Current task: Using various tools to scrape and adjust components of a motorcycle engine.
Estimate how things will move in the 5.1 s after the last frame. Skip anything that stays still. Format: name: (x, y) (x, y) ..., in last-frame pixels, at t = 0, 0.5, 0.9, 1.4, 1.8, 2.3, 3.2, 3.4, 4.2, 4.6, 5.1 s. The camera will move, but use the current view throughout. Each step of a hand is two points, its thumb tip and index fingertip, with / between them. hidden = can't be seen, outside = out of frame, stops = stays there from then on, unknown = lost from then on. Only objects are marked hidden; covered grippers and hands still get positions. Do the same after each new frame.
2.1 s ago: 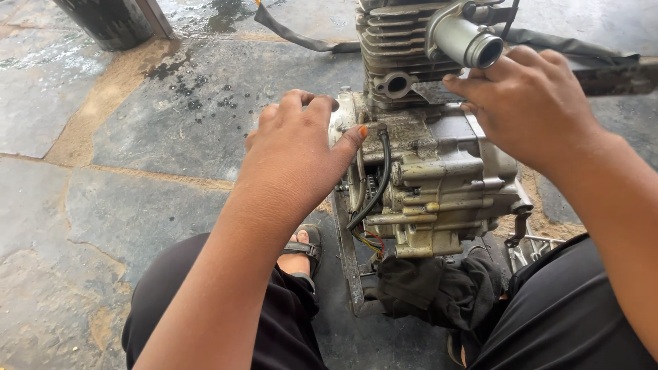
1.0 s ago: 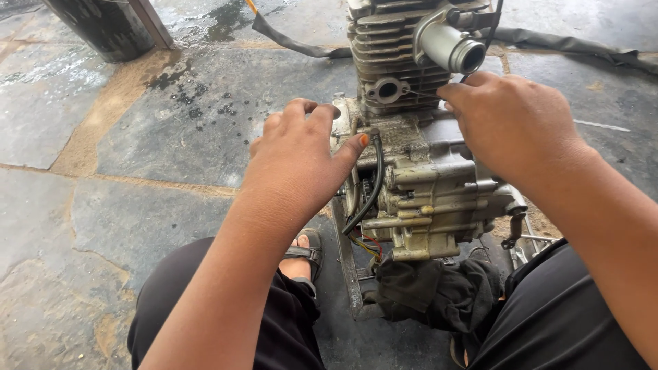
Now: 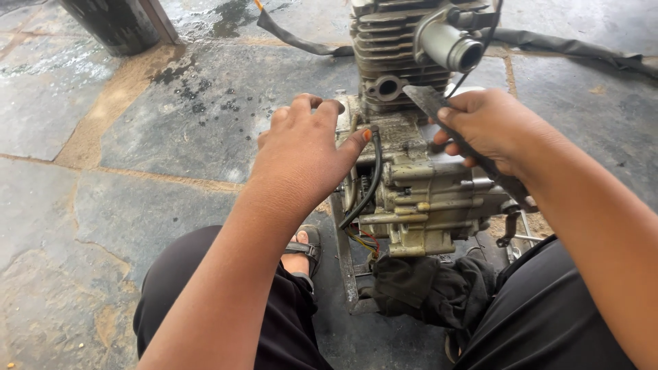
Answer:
flat metal scraper blade: (469, 147) (460, 134) (489, 142) (471, 127) (476, 163) (466, 161) (505, 109) (508, 100) (504, 125) (500, 118) (471, 129)
left hand: (365, 136)/(333, 108) (377, 129)/(343, 94) (368, 130)/(336, 97) (358, 128)/(325, 97) (353, 123)/(319, 89) (348, 125)/(313, 93) (364, 132)/(332, 98) (363, 131)/(330, 98) (368, 126)/(338, 107) (370, 143)/(357, 112) (368, 141)/(346, 111)
right hand: (441, 114)/(435, 125) (443, 112)/(451, 116) (453, 126)/(459, 118) (460, 113)/(465, 127) (455, 121)/(451, 125) (447, 121)/(440, 128) (454, 116)/(428, 93) (455, 116)/(430, 91) (449, 122)/(439, 101) (443, 124)/(433, 97) (450, 119)/(449, 118)

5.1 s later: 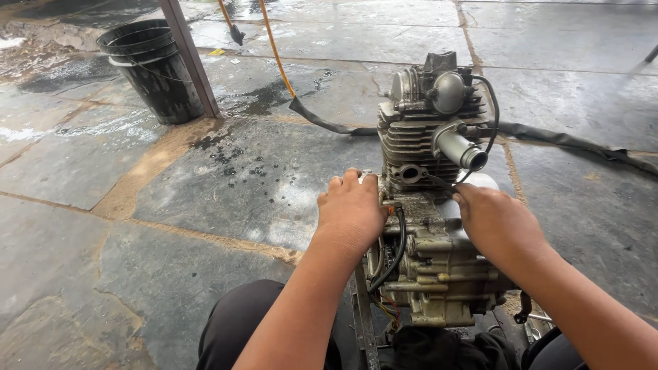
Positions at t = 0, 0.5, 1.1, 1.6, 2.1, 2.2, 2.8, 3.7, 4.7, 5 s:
flat metal scraper blade: (478, 206) (476, 209) (474, 204) (511, 210) (448, 179) (447, 180) (452, 192) (461, 201) (474, 198) (470, 196)
right hand: (460, 196)/(459, 194) (461, 198)/(461, 203) (456, 196)/(457, 181) (472, 196)/(457, 178) (483, 186)/(457, 172) (483, 183)/(456, 173) (446, 190)/(446, 177) (451, 190)/(454, 184) (458, 192)/(465, 187) (456, 190)/(462, 186)

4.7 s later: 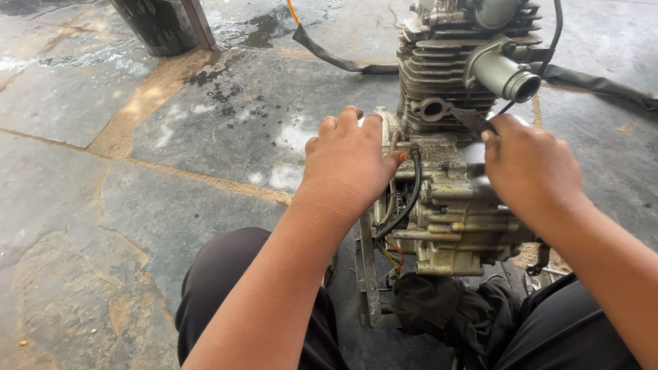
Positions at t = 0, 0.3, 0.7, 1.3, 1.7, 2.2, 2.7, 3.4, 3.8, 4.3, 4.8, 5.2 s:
flat metal scraper blade: (504, 144) (499, 142) (527, 148) (477, 111) (550, 140) (550, 141) (547, 108) (499, 136) (528, 142) (489, 136) (539, 149) (517, 151)
left hand: (399, 159)/(372, 117) (403, 158)/(375, 122) (411, 159)/(380, 124) (408, 161)/(380, 128) (396, 160)/(370, 126) (399, 160)/(372, 121) (398, 162)/(372, 127) (411, 161)/(385, 123) (402, 157)/(375, 122) (396, 159)/(368, 127) (391, 156)/(364, 119) (395, 161)/(368, 129)
right hand: (486, 135)/(493, 131) (484, 133)/(490, 130) (488, 130)/(482, 115) (498, 118)/(475, 100) (496, 128)/(482, 110) (502, 131)/(484, 108) (509, 116)/(488, 107) (477, 119)/(475, 107) (485, 128)/(478, 108) (446, 123)/(440, 97) (476, 131)/(470, 109) (460, 130)/(459, 118)

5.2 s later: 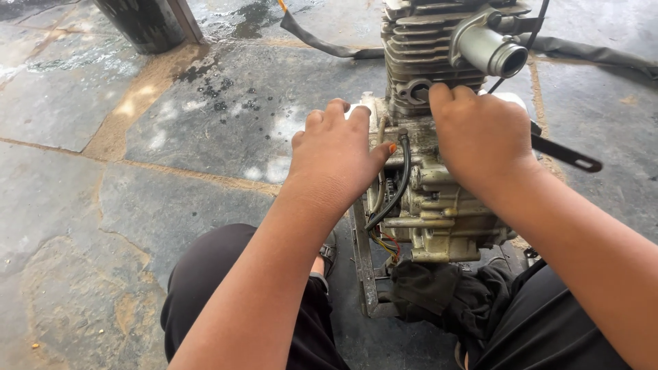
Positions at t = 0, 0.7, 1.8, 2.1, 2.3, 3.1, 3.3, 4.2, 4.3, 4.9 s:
flat metal scraper blade: (514, 133) (435, 170) (430, 160) (427, 162) (433, 159) (414, 147) (463, 135) (460, 147) (457, 135) (472, 123)
left hand: (388, 150)/(359, 118) (392, 156)/(366, 120) (426, 165)/(435, 175) (433, 173)/(441, 178) (434, 172)/(444, 174) (436, 189)/(438, 192) (451, 199)/(437, 182) (476, 209)/(447, 197) (476, 211)/(448, 201) (476, 223)/(447, 216)
right hand: (455, 114)/(453, 101) (425, 115)/(425, 108) (418, 132)/(404, 124) (414, 137)/(402, 124) (415, 128)/(404, 128) (409, 141)/(412, 130) (441, 146)/(431, 105) (439, 140)/(438, 128) (446, 134)/(436, 118) (459, 123)/(463, 104)

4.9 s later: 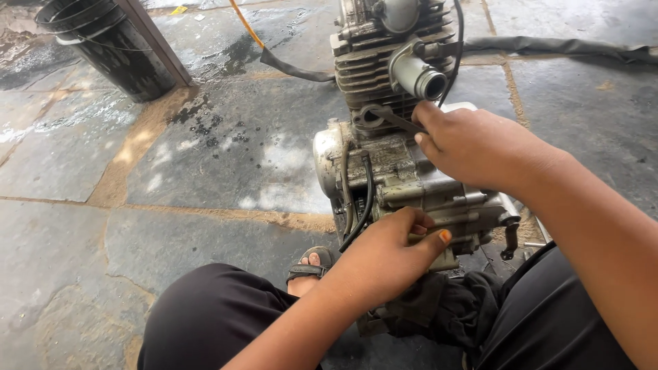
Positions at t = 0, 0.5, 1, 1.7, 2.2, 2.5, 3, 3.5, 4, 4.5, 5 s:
flat metal scraper blade: (437, 137) (463, 143) (464, 142) (465, 119) (490, 128) (482, 138) (474, 138) (451, 152) (464, 148) (465, 132) (446, 117)
left hand: (447, 234)/(425, 228) (441, 245)/(417, 227) (440, 255)/(413, 239) (443, 261)/(419, 236) (446, 268)/(420, 241) (444, 270)/(417, 242) (440, 274)/(413, 247) (439, 285)/(410, 257) (432, 287)/(406, 255) (429, 268)/(401, 240) (431, 268)/(401, 241)
right hand: (424, 139)/(427, 119) (425, 140)/(421, 128) (426, 137)/(427, 126) (421, 132)/(415, 111) (445, 140)/(424, 120) (443, 144)/(433, 118) (431, 135)/(436, 117) (406, 156)/(403, 138) (423, 158)/(414, 139) (458, 137)/(455, 115) (438, 128)/(428, 112)

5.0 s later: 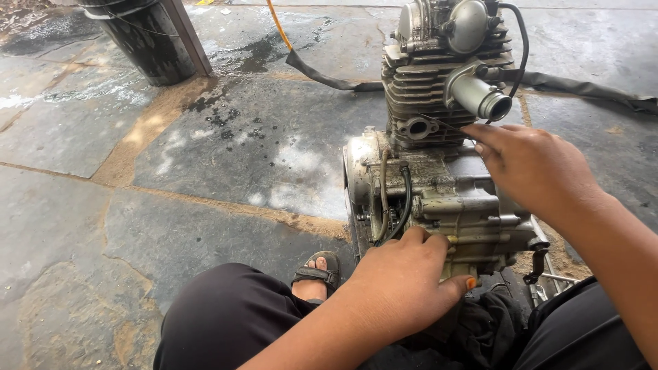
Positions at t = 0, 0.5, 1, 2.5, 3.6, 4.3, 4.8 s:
flat metal scraper blade: (488, 137) (501, 131) (552, 148) hidden hidden hidden hidden
left hand: (469, 284)/(433, 253) (467, 287)/(434, 254) (467, 293)/(436, 258) (503, 332)/(492, 294) (529, 339)/(527, 304) (535, 333)/(548, 312) (530, 329)/(538, 301)
right hand: (480, 146)/(470, 130) (506, 135)/(488, 125) (517, 147)/(493, 124) (464, 150)/(441, 118) (446, 125)/(432, 116) (449, 120)/(439, 118) (464, 135)/(447, 121)

